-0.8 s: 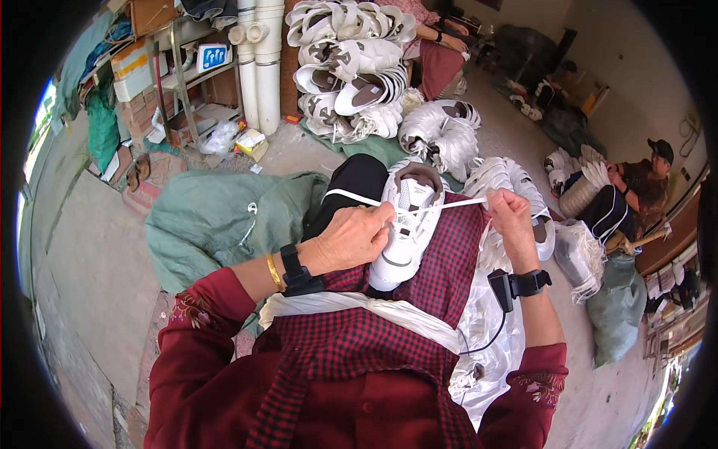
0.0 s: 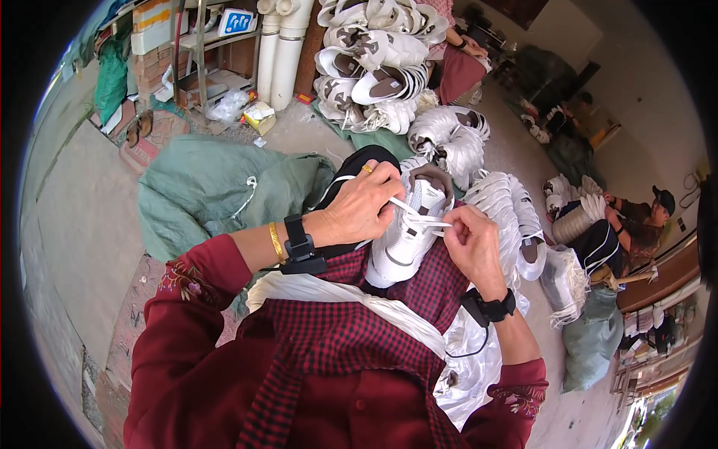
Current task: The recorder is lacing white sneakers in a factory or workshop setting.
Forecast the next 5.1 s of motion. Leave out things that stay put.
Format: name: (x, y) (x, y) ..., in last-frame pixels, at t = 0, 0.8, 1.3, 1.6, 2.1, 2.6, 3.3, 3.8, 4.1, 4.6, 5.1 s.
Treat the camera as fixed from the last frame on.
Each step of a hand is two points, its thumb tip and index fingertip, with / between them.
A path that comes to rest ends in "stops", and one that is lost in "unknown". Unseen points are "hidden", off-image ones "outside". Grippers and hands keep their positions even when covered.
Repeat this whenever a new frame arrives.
white shoelace: (417, 219) (408, 209) (412, 212) (416, 214) (410, 215) (418, 218) (405, 209) (421, 224) (422, 224) (430, 219) (425, 224)
left hand: (387, 204)/(396, 195) (344, 174)/(342, 169) (396, 200)/(391, 198) (363, 176)/(371, 163) (395, 213)/(404, 199) (394, 217)/(408, 202) (394, 208)/(413, 198) (398, 211)/(416, 201) (401, 213)/(416, 202) (406, 214)/(417, 202) (389, 204)/(403, 198)
right hand: (450, 228)/(451, 222) (436, 234)/(434, 219) (435, 224)/(436, 217) (442, 225)/(444, 214) (430, 230)/(434, 231) (464, 224)/(464, 207) (405, 227)/(413, 219) (432, 240)/(442, 215) (439, 239)/(444, 226) (480, 225)/(482, 221) (463, 231)/(463, 224)

